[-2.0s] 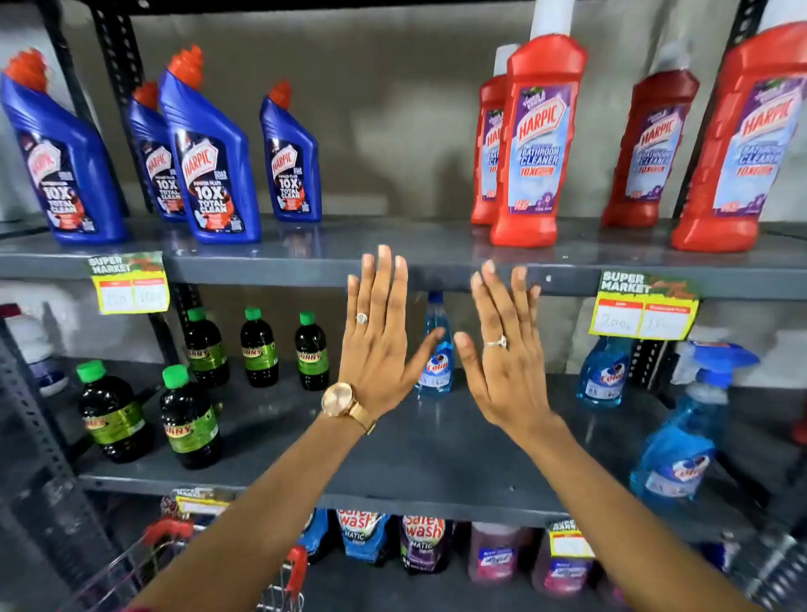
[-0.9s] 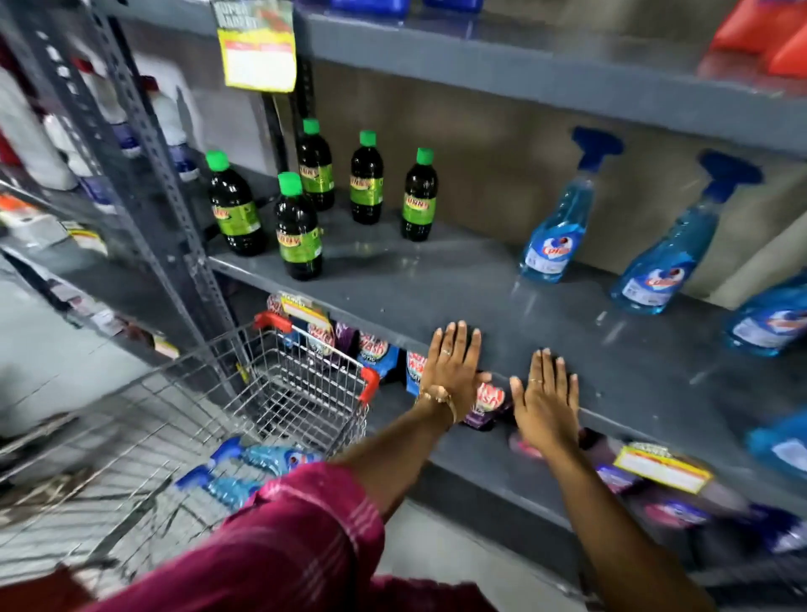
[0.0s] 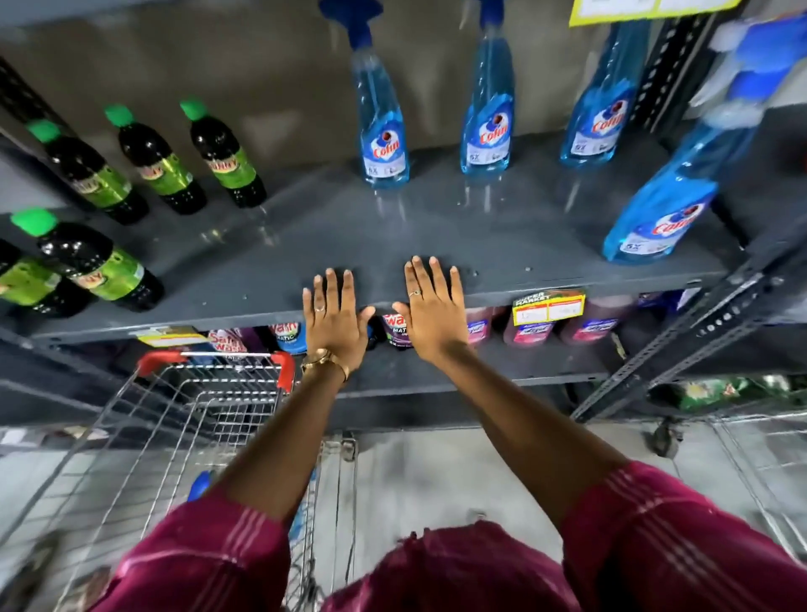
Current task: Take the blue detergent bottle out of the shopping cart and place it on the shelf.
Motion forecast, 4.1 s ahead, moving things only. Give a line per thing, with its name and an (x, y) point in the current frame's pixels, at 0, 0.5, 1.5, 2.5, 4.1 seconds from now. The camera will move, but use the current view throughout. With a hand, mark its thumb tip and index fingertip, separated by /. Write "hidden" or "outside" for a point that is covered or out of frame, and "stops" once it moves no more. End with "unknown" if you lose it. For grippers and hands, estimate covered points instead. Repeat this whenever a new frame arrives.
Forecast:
blue Colin spray bottle: (212, 483) (212, 483) (236, 470) (128, 400) (526, 189)
left hand: (365, 304)/(343, 272) (324, 368)/(323, 348) (253, 459)/(254, 478) (175, 403)/(146, 406) (488, 269)/(477, 260)
right hand: (398, 300)/(412, 265) (313, 316)/(307, 303) (253, 447)/(253, 443) (210, 455)/(199, 414) (512, 265)/(529, 237)

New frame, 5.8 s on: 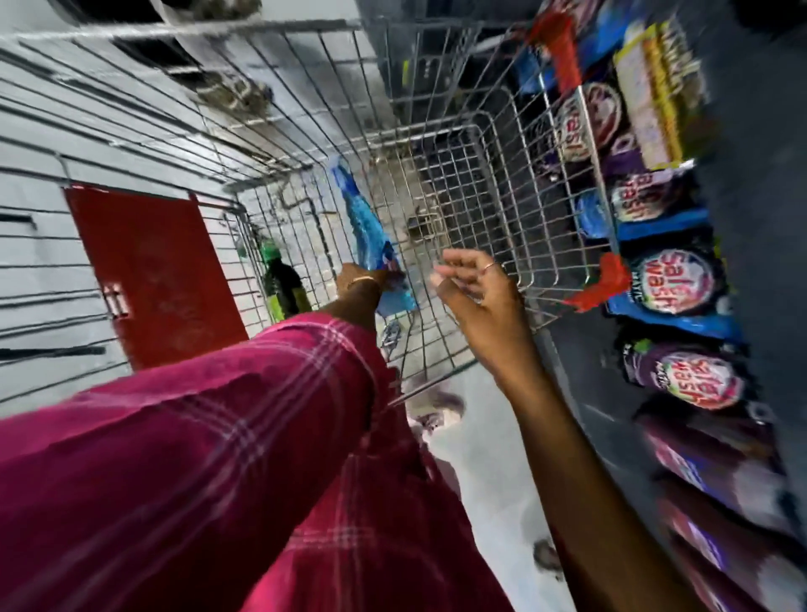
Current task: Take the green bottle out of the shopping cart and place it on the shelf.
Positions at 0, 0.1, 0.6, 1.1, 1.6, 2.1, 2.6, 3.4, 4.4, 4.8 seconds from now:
blue Colin spray bottle: (372, 242) (372, 247) (515, 239) outside outside outside stops
dark bottle with green cap and label: (284, 285) (284, 285) (284, 285) (284, 285) (284, 285) (284, 285) (284, 285) (333, 284) outside outside
left hand: (388, 279)/(368, 279) (397, 270)/(376, 271) (464, 361)/(498, 325) outside outside outside (381, 281)/(358, 235) (360, 298)/(320, 302) (768, 255)/outside outside
right hand: (432, 278)/(439, 255) (444, 282)/(447, 261) (652, 246)/(673, 198) unknown

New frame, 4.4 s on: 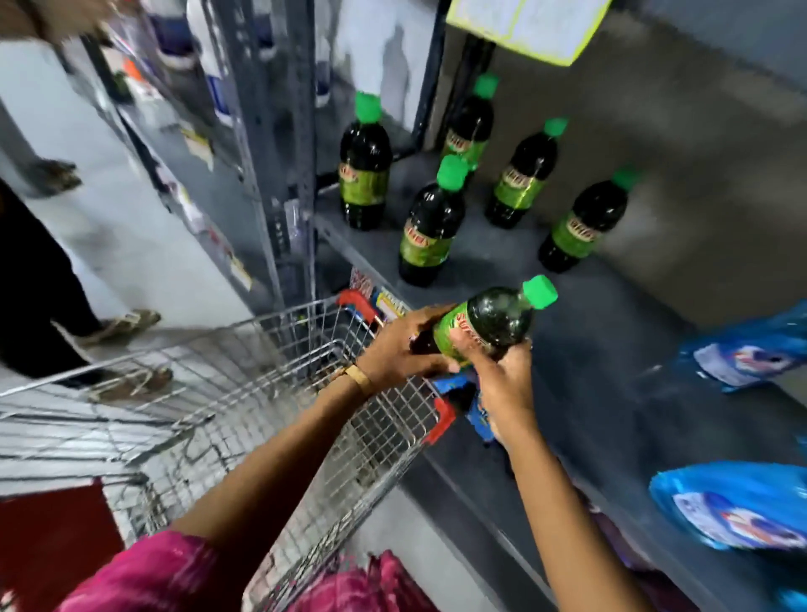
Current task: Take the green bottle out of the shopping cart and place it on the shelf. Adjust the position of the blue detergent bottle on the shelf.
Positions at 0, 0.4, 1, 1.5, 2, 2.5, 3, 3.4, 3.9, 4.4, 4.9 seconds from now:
blue Colin spray bottle: (744, 505) (744, 505) (744, 505) (744, 505) (744, 505) (761, 459) (739, 446) (756, 452) (756, 457) (788, 469) (788, 469)
dark bottle with green cap and label: (482, 324) (509, 298) (531, 303) stops
left hand: (457, 369)/(454, 308) (489, 342)/(487, 291) (474, 332)/(484, 299) (469, 328)/(476, 301) (594, 479)/(587, 422) (645, 488)/(641, 445) (634, 472)/(635, 438) (625, 470)/(632, 438) (619, 470)/(624, 446) outside outside/(770, 556)
right hand: (451, 336)/(479, 312) (473, 311)/(517, 285) (488, 339)/(514, 316) (484, 342)/(512, 320) (601, 476)/(645, 466) (687, 515)/(746, 512) (669, 498)/(717, 496) (662, 495)/(721, 499) (660, 499)/(710, 491) outside outside

